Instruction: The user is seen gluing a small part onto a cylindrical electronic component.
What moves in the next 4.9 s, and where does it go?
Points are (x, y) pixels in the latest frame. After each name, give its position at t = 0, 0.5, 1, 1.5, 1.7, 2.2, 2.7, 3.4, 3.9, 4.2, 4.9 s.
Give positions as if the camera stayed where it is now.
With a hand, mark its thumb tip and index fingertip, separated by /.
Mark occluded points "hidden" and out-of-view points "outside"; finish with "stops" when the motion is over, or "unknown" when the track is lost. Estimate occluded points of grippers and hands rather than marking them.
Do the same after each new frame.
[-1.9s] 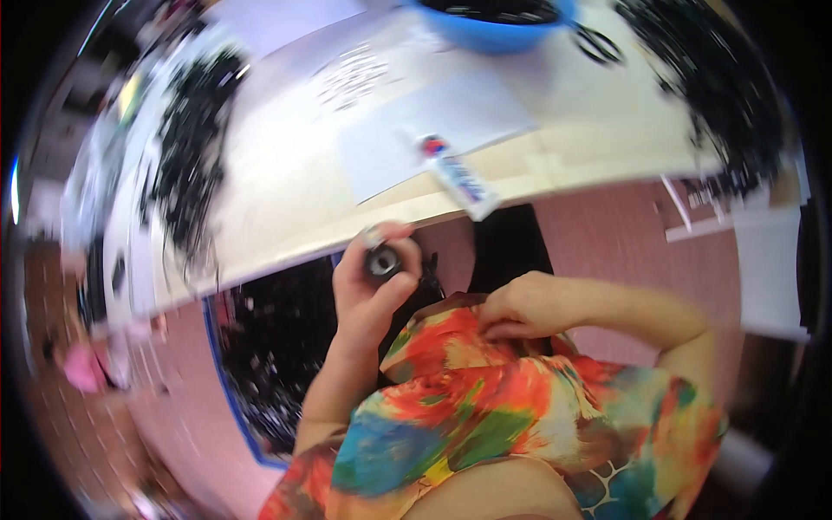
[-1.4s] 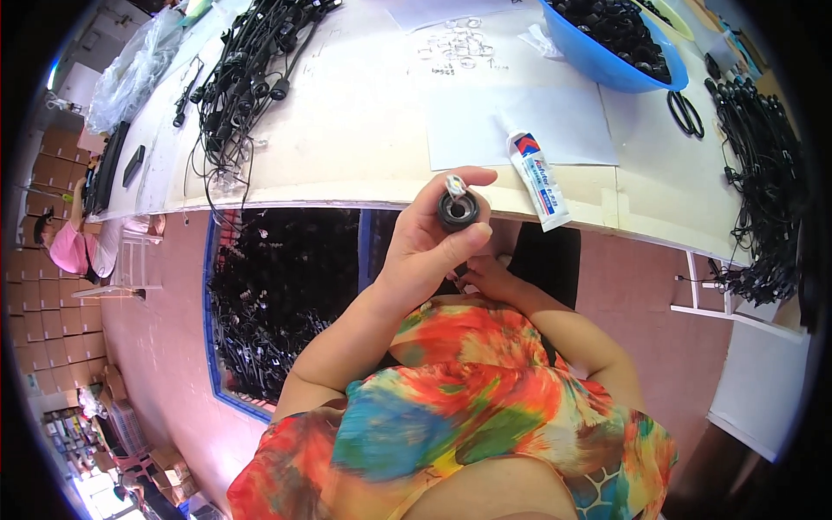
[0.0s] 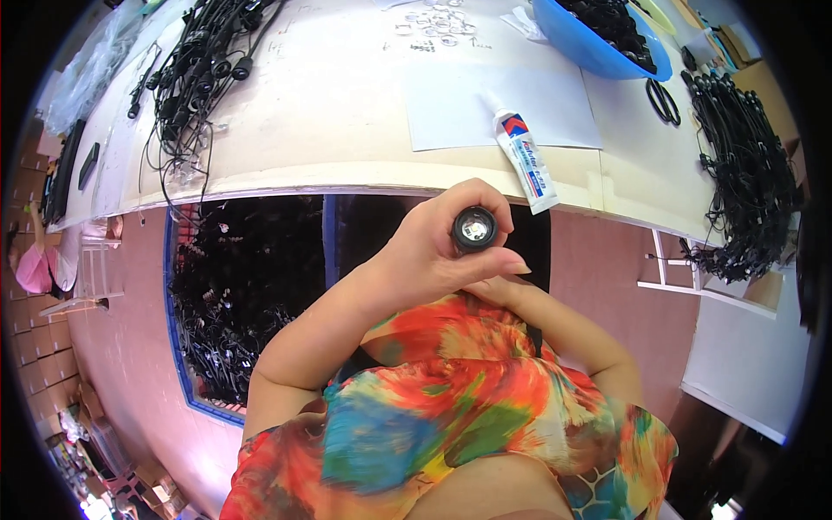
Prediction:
black cylindrical lamp head with cable: (474, 229) (472, 238) (456, 247) (415, 190) (416, 192) (401, 154) (399, 173) (406, 194) (427, 182) (434, 197) (429, 194)
small clear round lens: hidden hidden hidden hidden hidden hidden hidden hidden (431, 176) (438, 193) hidden
left hand: (516, 271)/(504, 226) (507, 274)/(498, 229) (490, 263)/(482, 240) (437, 222)/(445, 168) (439, 225)/(441, 173) (420, 178)/(420, 145) (423, 196)/(423, 163) (405, 216)/(431, 172) (433, 211)/(448, 182) (452, 216)/(450, 203) (441, 224)/(448, 196)
right hand: (448, 274)/(440, 269) (457, 277)/(449, 259) (513, 270)/(492, 257) (556, 136)/(557, 118) (529, 142)/(537, 130) (513, 53)/(514, 44) (474, 47)/(480, 46) (452, 116)/(451, 103) (453, 184)/(435, 155) (466, 194)/(443, 165) (586, 10)/outside

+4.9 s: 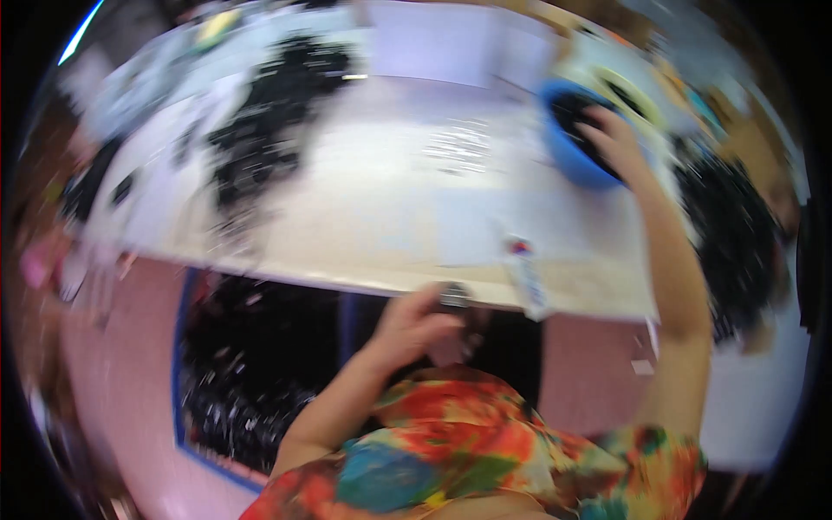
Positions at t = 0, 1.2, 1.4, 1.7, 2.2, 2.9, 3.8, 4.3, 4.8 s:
black cylindrical lamp head with cable: (452, 299) (487, 312) (485, 322) (478, 360) (476, 364) (492, 337) (461, 300) (386, 253) (691, 353)
black ribbed screw cap: hidden (506, 308) (503, 321) (499, 362) (501, 371) (510, 337) (465, 279) (370, 231) hidden
left hand: (460, 323)/(467, 301) (489, 330)/(497, 313) (487, 339)/(495, 316) (479, 368)/(497, 350) (489, 376)/(505, 355) (498, 356)/(506, 334) (460, 317)/(479, 289) (379, 265)/(411, 220) (425, 243)/(435, 219)
right hand: (585, 129)/(591, 116) (524, 317)/(512, 287) (515, 332)/(503, 306) (514, 367)/(483, 348) (513, 380)/(495, 349) (514, 360)/(512, 320) (498, 346)/(502, 297) (511, 387)/(501, 378) unknown

